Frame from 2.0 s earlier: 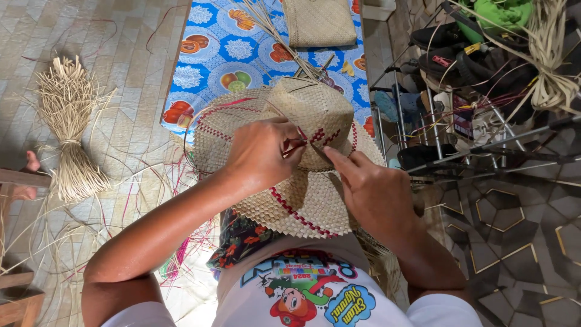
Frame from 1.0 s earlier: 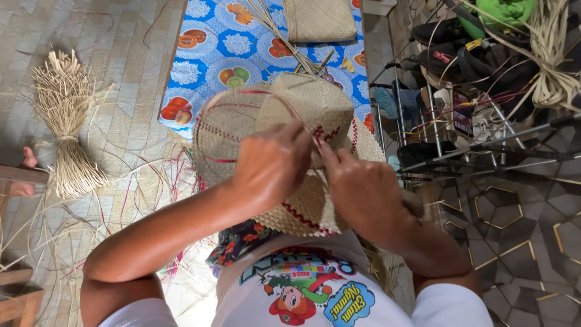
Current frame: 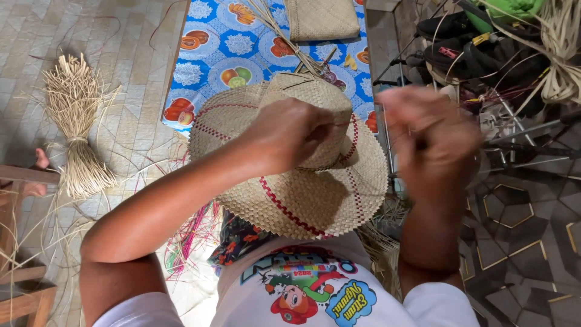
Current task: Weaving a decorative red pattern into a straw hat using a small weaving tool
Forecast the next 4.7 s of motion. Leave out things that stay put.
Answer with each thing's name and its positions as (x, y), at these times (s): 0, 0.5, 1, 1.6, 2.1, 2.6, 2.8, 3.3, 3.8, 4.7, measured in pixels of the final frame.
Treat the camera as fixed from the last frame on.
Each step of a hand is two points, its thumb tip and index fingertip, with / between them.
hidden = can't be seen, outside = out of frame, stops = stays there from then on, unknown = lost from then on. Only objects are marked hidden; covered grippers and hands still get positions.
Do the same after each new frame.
small dark weaving tool: (419, 144) (422, 134) (415, 140) (403, 108) (400, 110) (346, 116) (351, 118) (350, 116) (353, 114) (349, 117)
thin red straw strip: (361, 118) (370, 117) (369, 134) (360, 116) (360, 123) (325, 133) (326, 132) (271, 158) (292, 150) (281, 96)
left hand: (320, 132)/(323, 144) (305, 141)/(303, 144) (302, 147)/(311, 144) (309, 146)/(307, 144) (303, 144)/(295, 146) (301, 144)/(293, 146) (301, 148)/(297, 150) (236, 174)/(249, 174) (273, 159)/(280, 160) (288, 153)/(283, 142)
right hand: (389, 115)/(387, 96) (373, 132)/(382, 141) (373, 130)/(381, 143) (368, 118)/(378, 127) (364, 122)/(374, 133) (327, 130)/(340, 123) (331, 127)/(337, 125) (324, 129)/(340, 124) (332, 127)/(337, 128) (330, 130)/(336, 130)

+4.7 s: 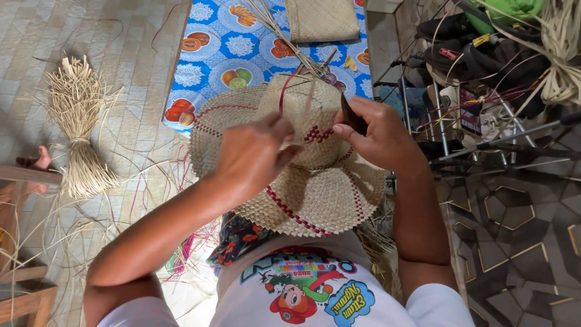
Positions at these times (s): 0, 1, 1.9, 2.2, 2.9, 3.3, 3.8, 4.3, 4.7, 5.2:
small dark weaving tool: (351, 114) (348, 112) (353, 113) (352, 115) (355, 114) (362, 112) (380, 121) (368, 135) (328, 151) (325, 150)
thin red straw strip: (283, 94) (273, 158) (257, 167) (250, 179) (244, 98) (238, 100) stops
left hand: (290, 151)/(286, 139) (264, 160)/(261, 154) (243, 172)/(250, 174) (228, 186)/(228, 184) (295, 149)/(301, 152) (291, 150)/(295, 155) (292, 150)/(297, 153) (292, 151)/(295, 154) (304, 150)/(302, 149) (301, 153)/(300, 151)
right hand: (332, 128)/(338, 127) (325, 138)/(341, 126) (335, 123)/(337, 126) (335, 125)/(339, 127) (333, 127)/(335, 128) (340, 126)/(343, 129) (384, 133)/(368, 136) (374, 142)/(363, 136) (344, 165)/(331, 147) (346, 168)/(332, 148)

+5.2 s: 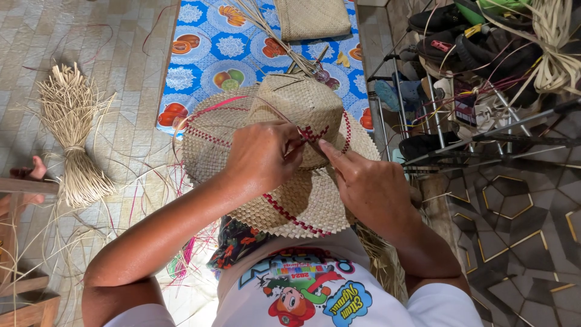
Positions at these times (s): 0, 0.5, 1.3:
woven straw hat with red pattern: (284, 153) (288, 153) (265, 152)
thin red straw strip: (227, 101) (249, 79) (335, 169)
left hand: (293, 152)/(292, 150) (294, 142)/(289, 142) (326, 229)/(325, 190)
right hand: (340, 165)/(324, 145) (344, 167)/(325, 145) (405, 193)/(409, 196)

